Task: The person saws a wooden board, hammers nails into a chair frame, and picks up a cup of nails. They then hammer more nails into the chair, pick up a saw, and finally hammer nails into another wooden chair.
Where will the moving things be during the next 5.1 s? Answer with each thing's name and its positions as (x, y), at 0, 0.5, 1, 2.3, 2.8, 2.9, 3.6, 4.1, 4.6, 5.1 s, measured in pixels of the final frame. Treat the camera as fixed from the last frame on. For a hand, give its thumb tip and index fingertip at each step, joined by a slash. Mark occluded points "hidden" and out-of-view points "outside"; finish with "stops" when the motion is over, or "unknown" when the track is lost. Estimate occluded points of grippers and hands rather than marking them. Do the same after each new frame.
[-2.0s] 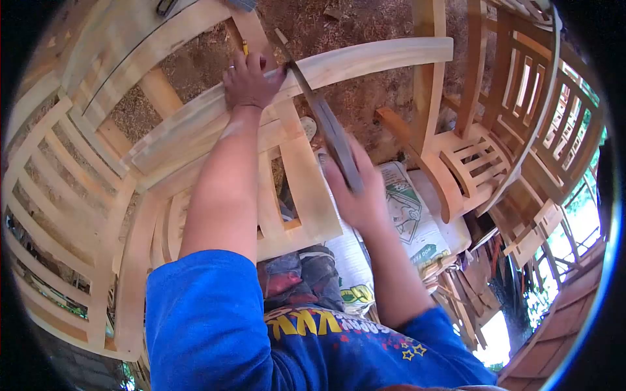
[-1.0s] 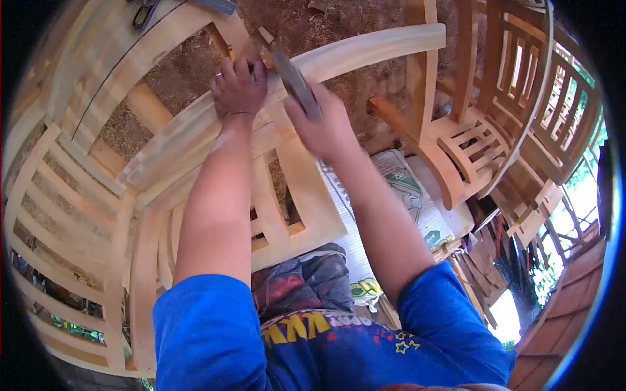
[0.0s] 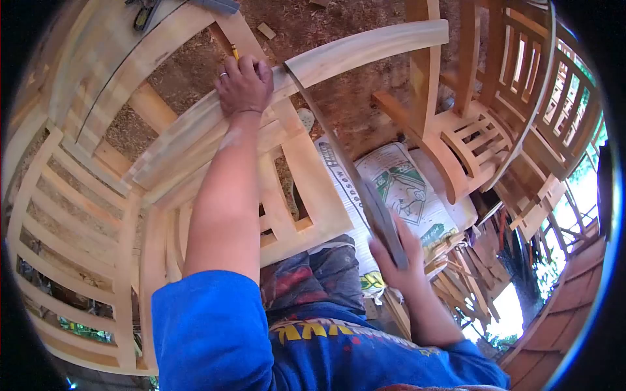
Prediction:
hand saw: (350, 171) (355, 175) (341, 158) (352, 174) (352, 176) (341, 161) (317, 108) (344, 162) (354, 175) (325, 124)
right hand: (372, 244)/(384, 209) (378, 260)/(391, 224) (364, 231)/(376, 197) (378, 259)/(383, 220) (382, 264)/(387, 224) (372, 244)/(377, 204) (337, 164)/(339, 129) (372, 234)/(375, 196) (382, 258)/(389, 218) (349, 195)/(356, 156)

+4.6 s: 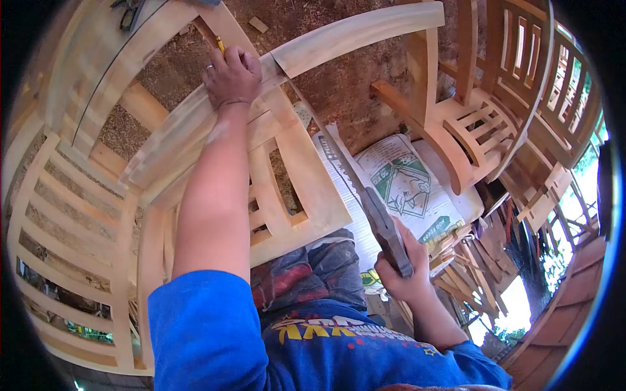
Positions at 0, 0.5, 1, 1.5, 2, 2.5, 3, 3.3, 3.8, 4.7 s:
hand saw: (347, 164) (313, 112) (275, 79) (249, 60) (295, 49) (291, 81) (333, 138) (248, 36) (312, 118) (281, 21)
long wooden board: (200, 108) (202, 109) (197, 114) (192, 118) (167, 93) (174, 81) (173, 84) (174, 80) (170, 81) (170, 84)
yellow pencil: (220, 44) (220, 45) (215, 61) (219, 74) (200, 53) (181, 33) stops
left hand: (246, 55)/(238, 53) (247, 56)/(237, 57) (249, 70)/(231, 61) (244, 108)/(226, 73) (208, 83)/(187, 54) (215, 46)/(195, 33) (210, 41)/(194, 39) (211, 41)/(197, 38) (210, 42)/(196, 41) (206, 38)/(192, 37)
right hand: (380, 254)/(387, 210) (341, 185)/(347, 143) (314, 141)/(314, 105) (296, 118)/(299, 84) (340, 143)/(346, 95) (326, 171)/(348, 122) (375, 257)/(398, 210) (294, 102)/(306, 70) (353, 215)/(370, 171) (301, 103)/(313, 76)

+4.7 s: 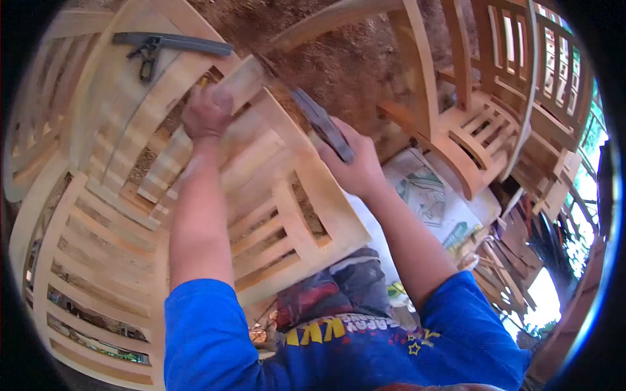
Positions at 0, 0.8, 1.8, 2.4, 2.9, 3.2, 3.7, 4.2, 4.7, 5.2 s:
hand saw: (298, 98) (341, 133) (440, 146) (493, 107) (490, 81) (488, 67) (488, 67) (488, 67) hidden hidden
long wooden board: (194, 129) (198, 126) (194, 115) (189, 141) stops
wooden board offcut: (328, 20) (328, 20) (328, 20) (328, 20) (328, 20) (328, 20) (315, 36) outside stops
yellow pencil: (203, 83) (206, 83) hidden (302, 214) (324, 216) (321, 213) (315, 211) (286, 210) (221, 206) hidden
left hand: (223, 86)/(210, 85) (228, 87)/(215, 86) (227, 91)/(213, 85) (322, 220)/(303, 215) (350, 216)/(334, 210) (350, 211)/(330, 206) (345, 200)/(323, 205) (386, 171)/(369, 171) (274, 193)/(270, 182) (235, 258)/(234, 249)
right hand: (316, 144)/(324, 118) (357, 178)/(359, 147) (481, 221)/(450, 190) (452, 129)/(470, 124) (445, 107)/(453, 90) (389, 13)/outside (351, 6)/(362, 5) outside (533, 3)/(525, 0) (520, 61)/(510, 51)

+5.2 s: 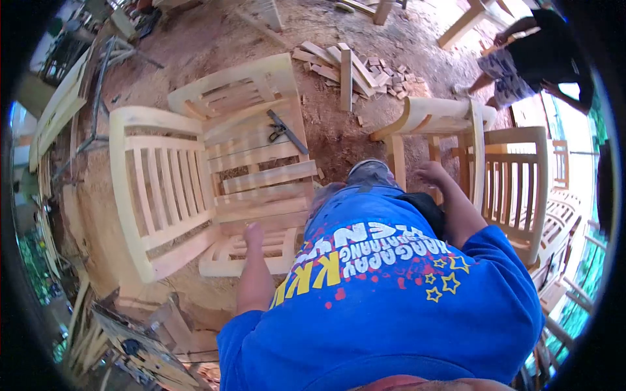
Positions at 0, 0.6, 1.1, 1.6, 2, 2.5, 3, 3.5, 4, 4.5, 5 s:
left hand: (259, 224)/(259, 224) (282, 213)/(281, 214) (317, 171)/(315, 173) unknown
right hand: (414, 173)/(417, 172) (407, 129)/(409, 128) (436, 116)/(434, 115) (447, 86)/(448, 87) (450, 124)/(451, 127) (449, 129)/(448, 132) (430, 79)/(430, 84) (447, 108)/(445, 113) (425, 78)/(424, 81) (408, 23)/(411, 30) outside

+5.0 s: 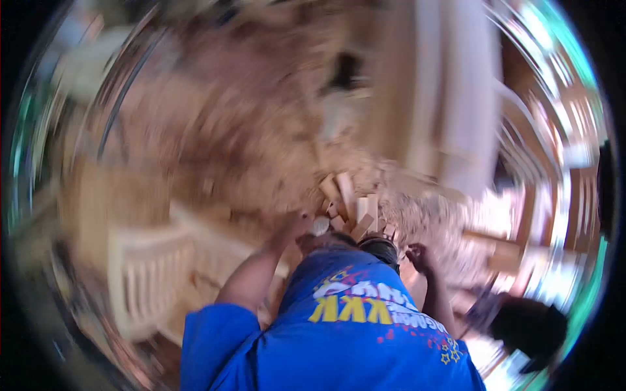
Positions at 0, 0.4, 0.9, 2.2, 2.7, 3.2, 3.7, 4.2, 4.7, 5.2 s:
left hand: (311, 216)/(305, 218) (305, 288)/(307, 287) (304, 241)/(303, 240) (366, 275)/(361, 269) (392, 258)/(386, 252) (328, 323)/(327, 316) (348, 362)/(349, 355) outside/(337, 389) outside outside/(304, 390)
right hand: (406, 252)/(410, 248) (400, 218)/(399, 216) (420, 251)/(422, 244) (413, 365)/(413, 361) (309, 383)/(305, 382) outside outside outside outside outside

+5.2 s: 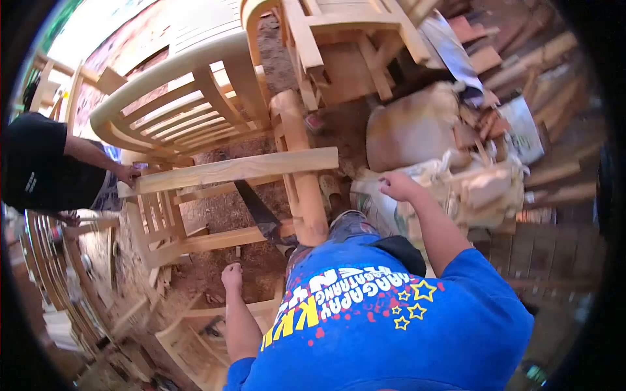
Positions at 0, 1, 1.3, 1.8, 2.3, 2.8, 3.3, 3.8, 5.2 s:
left hand: (238, 265)/(240, 267) (314, 299)/(316, 299) (308, 295)/(311, 294) (311, 239)/(312, 241) (293, 236)/(294, 238) (292, 257)/(297, 262) (294, 197)/(298, 202) (282, 182)/(283, 187) (293, 193)/(294, 201)
right hand: (380, 190)/(382, 180) (369, 176)/(365, 167) (347, 169)/(342, 162) (343, 138)/(344, 138) (355, 124)/(354, 119) outside outside outside outside

